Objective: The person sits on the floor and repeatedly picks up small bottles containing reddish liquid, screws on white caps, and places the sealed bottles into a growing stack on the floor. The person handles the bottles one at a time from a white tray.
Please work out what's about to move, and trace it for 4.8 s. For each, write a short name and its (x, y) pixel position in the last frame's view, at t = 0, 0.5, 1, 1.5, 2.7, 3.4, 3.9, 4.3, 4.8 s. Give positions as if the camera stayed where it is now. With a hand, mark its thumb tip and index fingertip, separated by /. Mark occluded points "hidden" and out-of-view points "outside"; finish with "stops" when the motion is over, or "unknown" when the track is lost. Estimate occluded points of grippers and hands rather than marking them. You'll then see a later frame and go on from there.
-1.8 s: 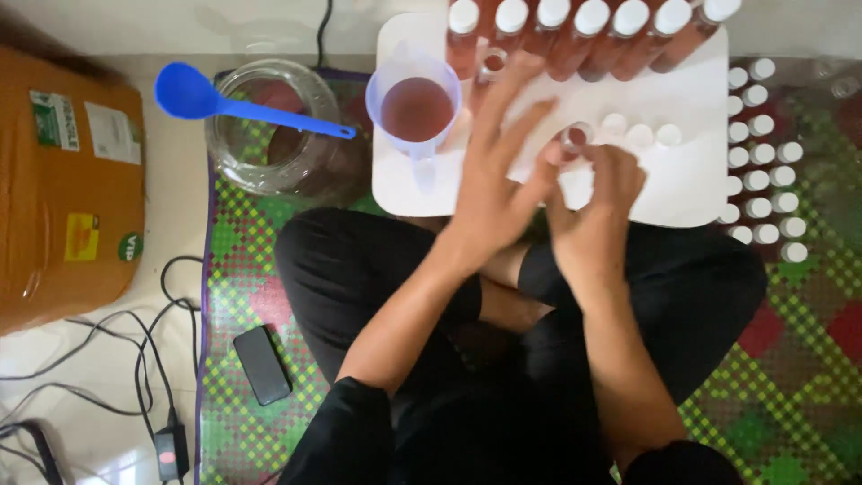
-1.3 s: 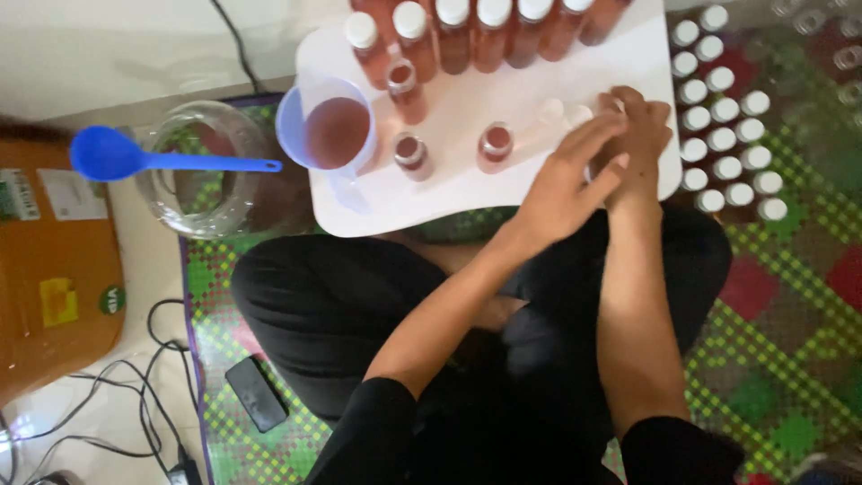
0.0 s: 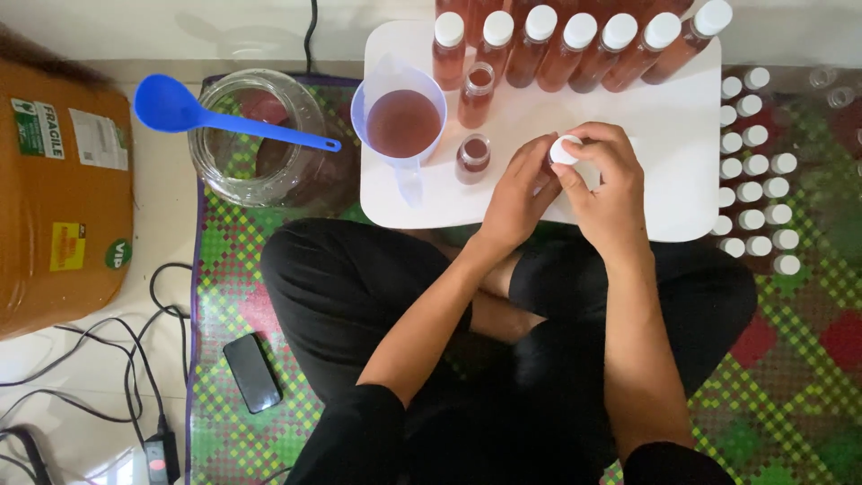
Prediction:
small bottle of reddish liquid: (554, 164) (553, 167) (554, 167) (555, 167) (697, 122) (712, 87) (704, 88) stops
white bottle cap: (566, 150) (566, 153) (564, 153) (564, 152) (723, 112) (748, 65) (738, 66) stops
white bottle cap: (631, 147) (631, 147) (631, 147) (631, 147) (631, 147) (631, 147) (631, 147) (626, 152) (555, 146)
left hand: (567, 178)/(557, 134) (565, 181)/(558, 133) (569, 182)/(558, 132) (567, 181)/(557, 131) (663, 162)/(667, 93) (653, 156)/(668, 108) (575, 209)/(574, 189) (510, 204)/(474, 181) (503, 180)/(458, 159)
right hand: (555, 160)/(564, 144) (550, 160)/(568, 154) (554, 162)/(564, 157) (551, 161)/(566, 158) (685, 115)/(709, 98) (698, 86)/(752, 53) (618, 152)/(644, 138) (626, 165)/(630, 142) (544, 153)/(562, 122)

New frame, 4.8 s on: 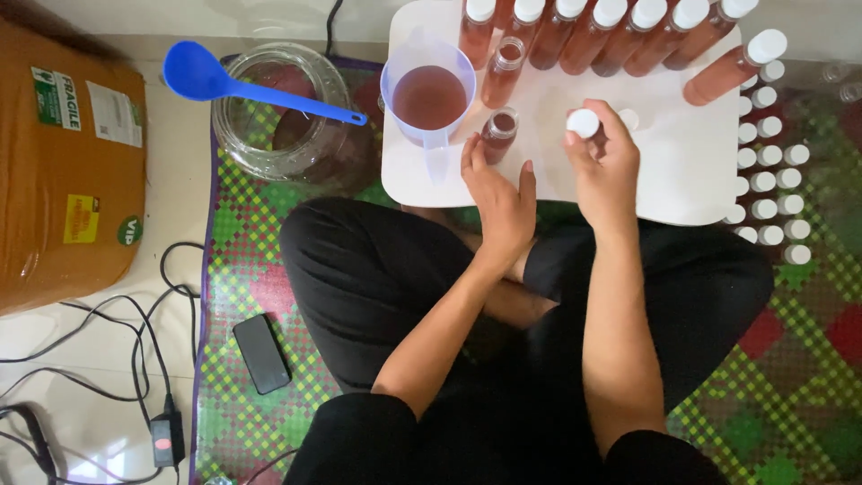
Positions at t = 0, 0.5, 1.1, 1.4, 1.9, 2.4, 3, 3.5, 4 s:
small bottle of reddish liquid: (497, 136) (528, 134) (573, 140) stops
white bottle cap: (582, 124) (543, 120) (593, 117) (592, 118) (594, 118) (590, 120) stops
left hand: (525, 160)/(483, 137) (546, 151)/(520, 109) (586, 156)/(585, 105) (589, 157)/(588, 110) (587, 159)/(589, 111) (582, 165)/(579, 111) stops
right hand: (568, 133)/(588, 102) (533, 131)/(541, 97) (585, 133)/(580, 105) (577, 136)/(578, 108) (574, 137)/(590, 109) (556, 143)/(598, 105) (566, 133)/(589, 111) (568, 135)/(584, 107) (556, 138)/(582, 115)

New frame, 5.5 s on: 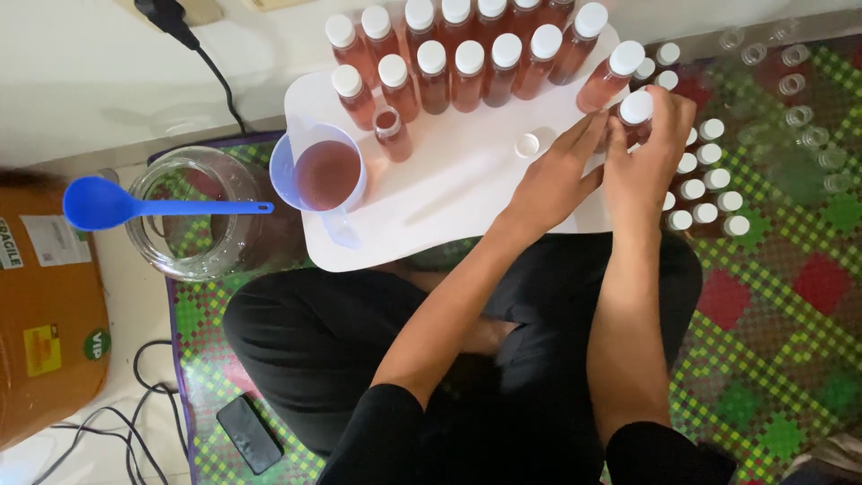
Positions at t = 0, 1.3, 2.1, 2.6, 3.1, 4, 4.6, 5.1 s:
small bottle of reddish liquid: (628, 125) (610, 129) stops
small bottle of reddish liquid: (392, 135) (391, 135) (447, 181) (459, 189) (462, 187) (458, 194) stops
white bottle cap: (527, 144) (527, 144) (527, 144) (527, 144) (526, 144) (456, 183) stops
left hand: (604, 171)/(613, 117) (435, 182)/(381, 150) (469, 188)/(432, 153) (476, 189)/(460, 157) (475, 192)/(464, 160) stops
right hand: (618, 123)/(639, 92) (398, 160)/(399, 112) (438, 190)/(453, 161) (471, 203)/(468, 165) (519, 163)/(510, 149) (459, 193)/(454, 182) stops

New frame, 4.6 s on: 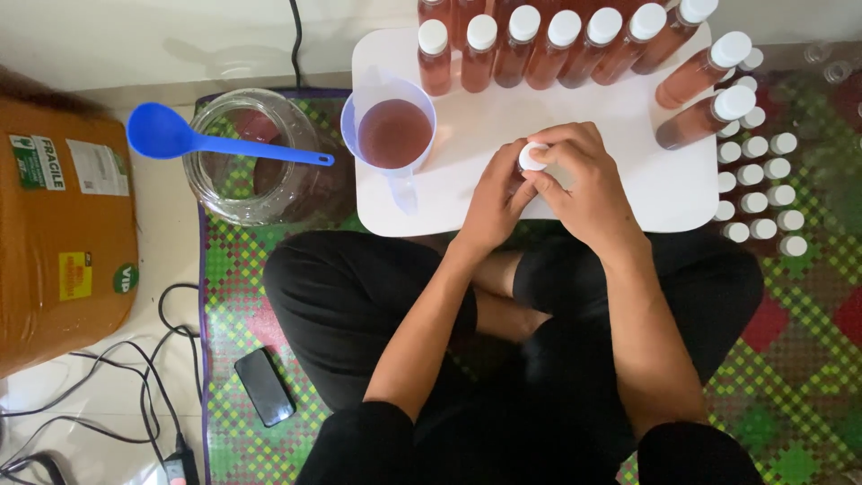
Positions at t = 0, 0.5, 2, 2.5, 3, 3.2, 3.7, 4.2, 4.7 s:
right hand: (526, 169)/(534, 160) (526, 170)/(531, 155) (522, 169)/(537, 154) (518, 181)/(535, 125) (519, 171)/(532, 141) (525, 175)/(537, 132) (518, 167)/(534, 143) stops

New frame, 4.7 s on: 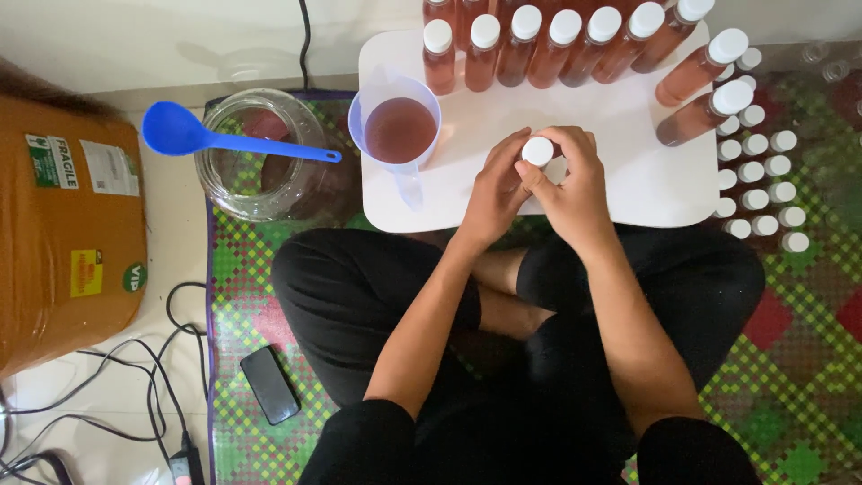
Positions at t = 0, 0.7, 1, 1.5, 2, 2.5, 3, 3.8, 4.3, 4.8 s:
small bottle of reddish liquid: (699, 116) (699, 116) (699, 116) (699, 116) (699, 116) (699, 116) (699, 116) (699, 116) (733, 141) (807, 151)
small bottle of reddish liquid: (529, 166) (559, 186) (677, 228) outside (826, 94) (784, 60) stops
white bottle cap: (733, 97) (733, 97) (733, 97) (733, 97) (733, 97) (733, 97) (733, 97) (733, 97) (753, 125) (847, 127)
white bottle cap: (537, 151) (574, 171) (709, 207) outside (842, 81) (793, 49) stops
left hand: (539, 177)/(527, 131) (572, 207)/(562, 165) (696, 263)/(685, 211) (840, 172)/outside (758, 103)/(815, 54) (748, 109)/(783, 65) (788, 134)/(842, 87) (702, 150)/(716, 110) (753, 159)/(742, 109) (844, 161)/(845, 123)
right hand: (517, 163)/(535, 137) (551, 186)/(571, 156) (691, 219)/(701, 186) outside (795, 46)/(789, 73) (790, 47)/(789, 65) (816, 76)/(813, 61) (695, 132)/(752, 78) (716, 136)/(748, 121) (805, 147)/(819, 139)

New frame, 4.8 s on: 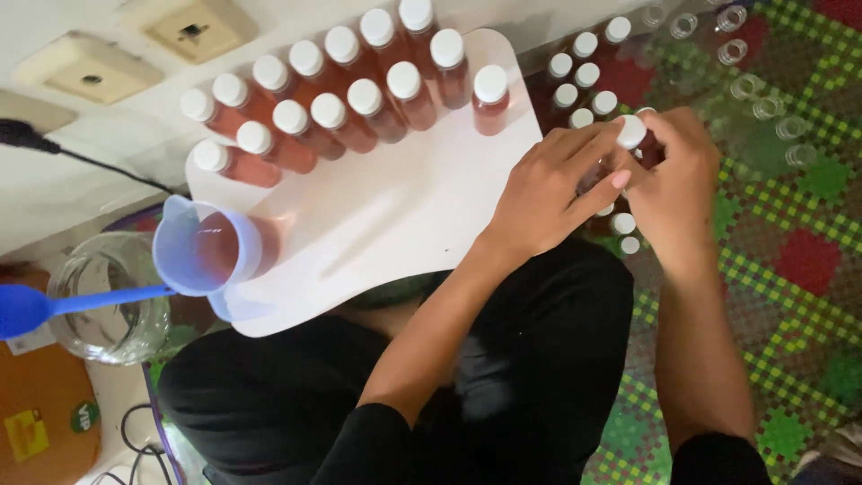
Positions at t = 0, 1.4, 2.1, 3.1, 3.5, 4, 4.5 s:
small bottle of reddish liquid: (490, 104) (490, 104) (490, 104) (508, 158) (590, 178) (661, 99) (627, 102)
small bottle of reddish liquid: (613, 156) (615, 77) hidden (610, 69) stops
white bottle cap: (490, 84) (490, 84) (490, 84) (509, 151) (612, 148) (670, 77) (632, 88)
white bottle cap: (629, 131) (617, 67) hidden (615, 60) stops
left hand: (622, 177)/(624, 129) (656, 98)/(627, 72) (601, 98)/(606, 59) (490, 170)/(504, 153) (592, 158)/(622, 140) (612, 108)/(656, 91) (621, 127)/(634, 103)
right hand: (621, 146)/(630, 135) (617, 71)/(615, 80) (585, 76)/(588, 56) (505, 163)/(513, 137) (587, 160)/(612, 127) (667, 89)/(671, 64) (635, 99)/(634, 105)

